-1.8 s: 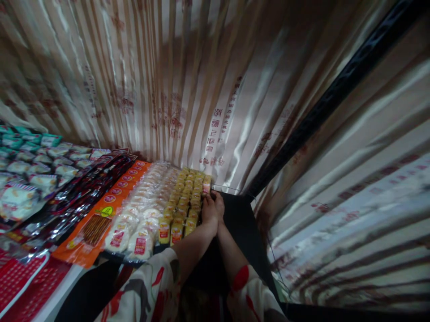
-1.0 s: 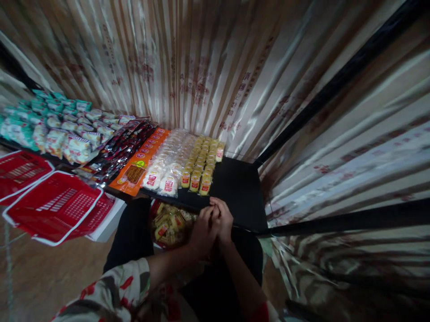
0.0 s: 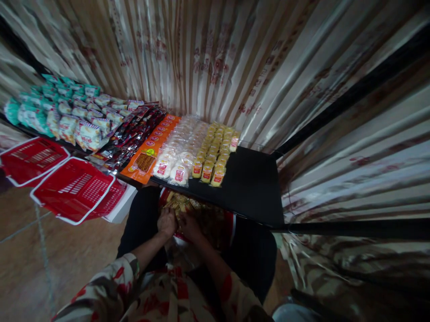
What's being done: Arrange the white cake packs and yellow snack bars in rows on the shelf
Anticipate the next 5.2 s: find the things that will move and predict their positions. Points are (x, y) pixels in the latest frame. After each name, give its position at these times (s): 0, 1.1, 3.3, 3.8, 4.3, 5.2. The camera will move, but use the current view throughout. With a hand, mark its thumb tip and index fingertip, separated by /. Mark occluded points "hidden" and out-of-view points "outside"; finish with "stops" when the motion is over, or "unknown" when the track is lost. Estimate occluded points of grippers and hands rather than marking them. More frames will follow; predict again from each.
yellow snack pack with red label: hidden (231, 200) hidden (234, 147) stops
left hand: (174, 218)/(175, 214) (225, 204)/(225, 191) unknown
right hand: (181, 221)/(176, 216) (232, 206)/(234, 199) unknown

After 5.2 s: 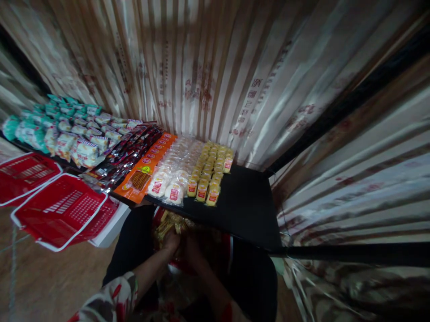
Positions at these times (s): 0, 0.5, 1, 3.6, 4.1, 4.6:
yellow snack pack with red label: hidden (180, 226) (188, 229) (228, 170) stops
right hand: (182, 238)/(175, 235) (185, 233)/(181, 229) (190, 240)/(190, 230) (231, 175)/(230, 172) (231, 177)/(229, 172) (234, 186)/(234, 179)

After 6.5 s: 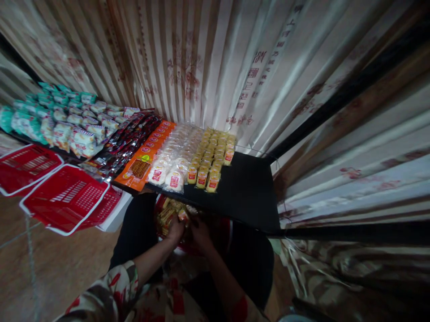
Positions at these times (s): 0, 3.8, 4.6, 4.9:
yellow snack pack with red label: (183, 216) (228, 161) stops
left hand: (182, 221)/(183, 216) (228, 203)/(235, 189) (209, 204)/(217, 190) (210, 203)/(217, 189)
right hand: (190, 222)/(188, 219) (231, 182)/(229, 175) (228, 165)/(221, 162) (229, 167)/(225, 161)

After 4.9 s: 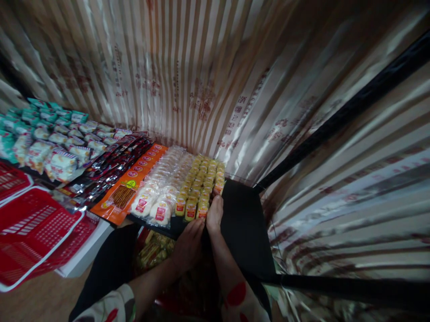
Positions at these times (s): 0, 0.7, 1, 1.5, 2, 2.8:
yellow snack pack with red label: (202, 212) (203, 212) (201, 217) (208, 216) (219, 197) (219, 193)
left hand: (198, 240)/(206, 224) (199, 240)/(204, 225) (198, 239)/(202, 229) (202, 243)/(212, 233) (223, 219)/(220, 204) (225, 216)/(224, 201)
right hand: (219, 198)/(214, 190) (203, 212)/(208, 210) (202, 217)/(205, 214) (211, 222)/(215, 214) (223, 201)/(223, 196) (223, 199)/(224, 193)

